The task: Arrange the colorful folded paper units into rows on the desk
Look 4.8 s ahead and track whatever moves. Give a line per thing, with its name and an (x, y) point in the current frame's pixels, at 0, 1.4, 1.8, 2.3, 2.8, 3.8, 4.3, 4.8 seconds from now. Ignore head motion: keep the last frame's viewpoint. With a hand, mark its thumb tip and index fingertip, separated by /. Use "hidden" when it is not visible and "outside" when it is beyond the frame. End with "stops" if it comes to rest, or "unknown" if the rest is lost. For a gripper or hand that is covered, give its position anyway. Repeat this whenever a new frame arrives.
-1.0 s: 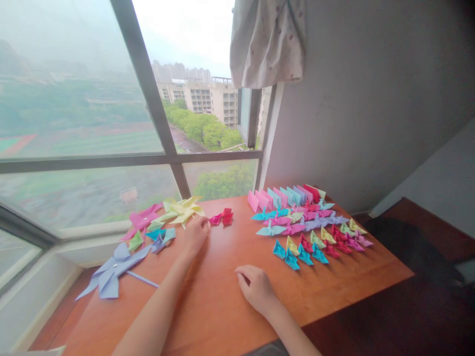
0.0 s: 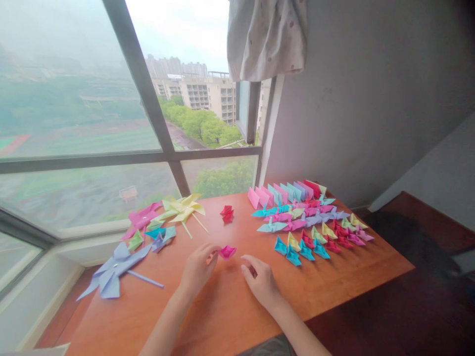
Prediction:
magenta paper boat: (227, 251) (288, 269) (294, 271) stops
crimson paper boat: (227, 218) (227, 218) (227, 218) (227, 218) (227, 218) (227, 218) (230, 220) (239, 265)
left hand: (216, 253)/(223, 251) (225, 267)/(230, 265) (225, 266)/(229, 266) (225, 267)/(229, 267) (225, 268)/(229, 267) (227, 231)/(226, 226) (231, 222)/(229, 216) (224, 266)/(233, 265)
right hand: (244, 267)/(240, 260) (299, 283)/(296, 282) (304, 285)/(303, 285) (305, 284)/(305, 284) (304, 284)/(305, 280) (251, 277)/(247, 281) (252, 275)/(247, 280) (256, 268)/(252, 262)

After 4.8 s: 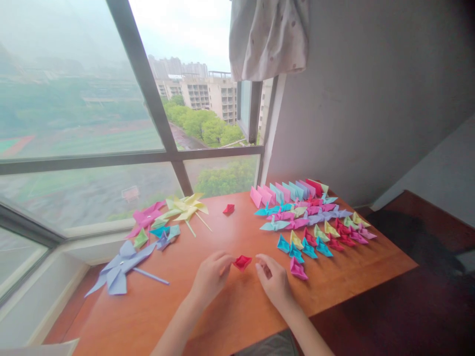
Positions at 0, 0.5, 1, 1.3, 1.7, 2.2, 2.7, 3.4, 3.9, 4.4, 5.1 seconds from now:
crimson paper boat: (242, 262) (241, 274) (239, 274) (265, 263) (314, 264) (310, 265) stops
lavender paper boat: (163, 241) (163, 241) (163, 241) (163, 241) (163, 241) (163, 241) (163, 241) (163, 241) (162, 242) (159, 241) (242, 280)
left hand: (228, 263)/(237, 263) (229, 274)/(237, 275) (226, 271)/(233, 264) (225, 268)/(230, 261) (226, 268)/(230, 262) (226, 268)/(230, 263) (226, 268)/(230, 264) (223, 266)/(228, 262) (159, 251)/(157, 245) (155, 255)/(156, 250) (229, 285)/(238, 288)
right hand: (259, 266)/(255, 260) (253, 272)/(249, 275) (253, 275)/(250, 281) (279, 274)/(275, 276) (326, 279)/(326, 277) (322, 277)/(321, 275) (321, 278)/(321, 275) (254, 279)/(248, 280) (256, 277)/(249, 278) (256, 277)/(249, 278) (255, 276)/(249, 272)

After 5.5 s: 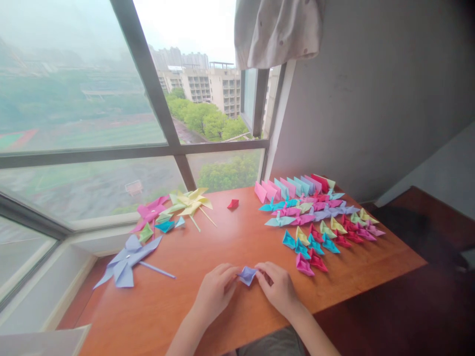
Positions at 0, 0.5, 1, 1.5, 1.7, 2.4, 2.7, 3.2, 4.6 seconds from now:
lavender paper boat: (247, 276) (246, 275) (250, 273) (337, 258) (334, 259) (332, 258) stops
left hand: (234, 279)/(243, 277) (234, 275)/(238, 278) (233, 274)/(235, 278) (233, 273)/(232, 281) (232, 273)/(230, 283) (234, 272)/(234, 277) (234, 272)/(236, 270) (234, 272)/(236, 271) (233, 272)/(237, 274)
right hand: (259, 273)/(254, 272) (259, 272)/(256, 275) (263, 273)/(263, 279) (350, 272)/(351, 271) (346, 271)/(346, 271) (342, 268)/(345, 263) (341, 264)/(341, 258) (340, 268)/(342, 264) (325, 264)/(325, 258)

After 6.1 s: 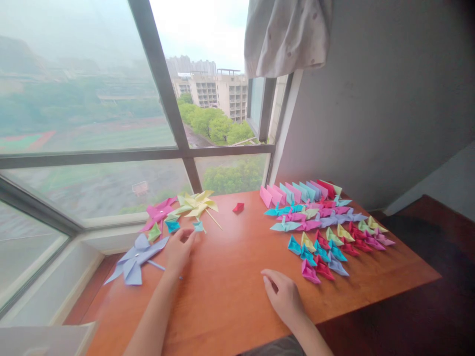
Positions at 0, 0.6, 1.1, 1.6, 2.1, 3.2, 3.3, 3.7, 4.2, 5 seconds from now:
light blue paper boat: (199, 227) (246, 274) (253, 282) (252, 281) (251, 280) (353, 262) stops
left hand: (197, 233)/(195, 233) (231, 274)/(238, 276) (241, 282)/(247, 283) (242, 281)/(245, 283) (237, 283)/(244, 284) (241, 274)/(243, 274) (241, 274)/(243, 274) (242, 274)/(243, 274) (242, 274)/(244, 276) (234, 226)/(236, 218)
right hand: (268, 278)/(260, 276) (267, 280)/(260, 275) (264, 281)/(259, 281) (265, 281)/(260, 283) (264, 283)/(261, 287) (367, 274)/(367, 273) (365, 272)/(365, 272) (363, 271)/(364, 270) (327, 265)/(326, 262) (269, 273)/(262, 272)

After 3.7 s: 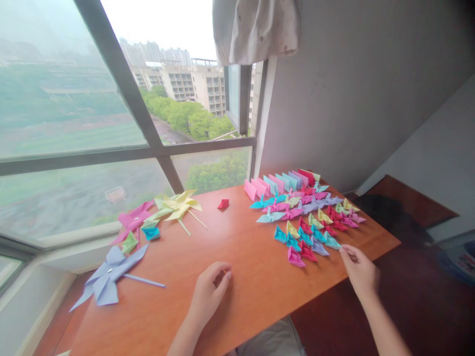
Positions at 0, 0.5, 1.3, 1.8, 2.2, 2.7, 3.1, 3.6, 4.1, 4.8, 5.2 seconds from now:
red paper boat: (223, 205) (223, 205) (223, 205) (223, 205) (223, 210) (232, 245) (242, 264) (242, 272) (242, 272) (351, 239) (344, 237)
left hand: (230, 273)/(232, 272) (230, 273)/(233, 274) (220, 225)/(220, 216) (220, 209)/(221, 203) (218, 214)/(219, 210) (226, 242)/(226, 244) (238, 266)/(237, 264) (233, 267)/(236, 274) (234, 268)/(236, 271) stops
right hand: (341, 250)/(342, 248) (310, 250)/(309, 247) (257, 266)/(250, 267) (258, 264)/(252, 266) (258, 264)/(252, 266) (258, 266)/(252, 262) (254, 271)/(248, 265) (253, 272)/(249, 272) (254, 271)/(249, 273) (361, 247)/(362, 244) (352, 243)/(351, 242)

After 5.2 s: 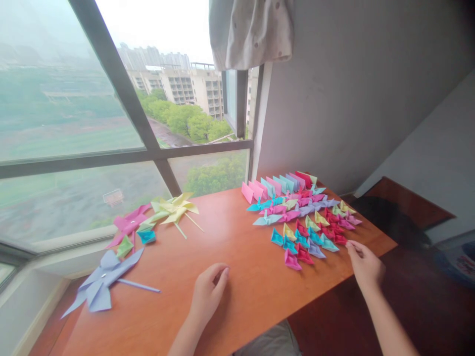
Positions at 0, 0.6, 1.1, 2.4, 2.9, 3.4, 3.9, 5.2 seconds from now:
teal paper boat: (147, 236) (147, 236) (147, 236) (147, 239) (170, 241) (233, 273) (236, 277) (353, 236)
left hand: (229, 270)/(231, 274) (229, 271)/(231, 274) (228, 271)/(230, 275) (157, 238)/(153, 241) (164, 256)/(167, 252) (223, 279)/(229, 285) (225, 281)/(233, 282) (218, 270)/(221, 267)
right hand: (349, 245)/(348, 244) (347, 245)/(347, 243) (351, 244)/(352, 243) (251, 274)/(245, 276) (251, 274)/(244, 276) (251, 273)/(246, 267) (250, 273)/(245, 273) (364, 246)/(364, 244)

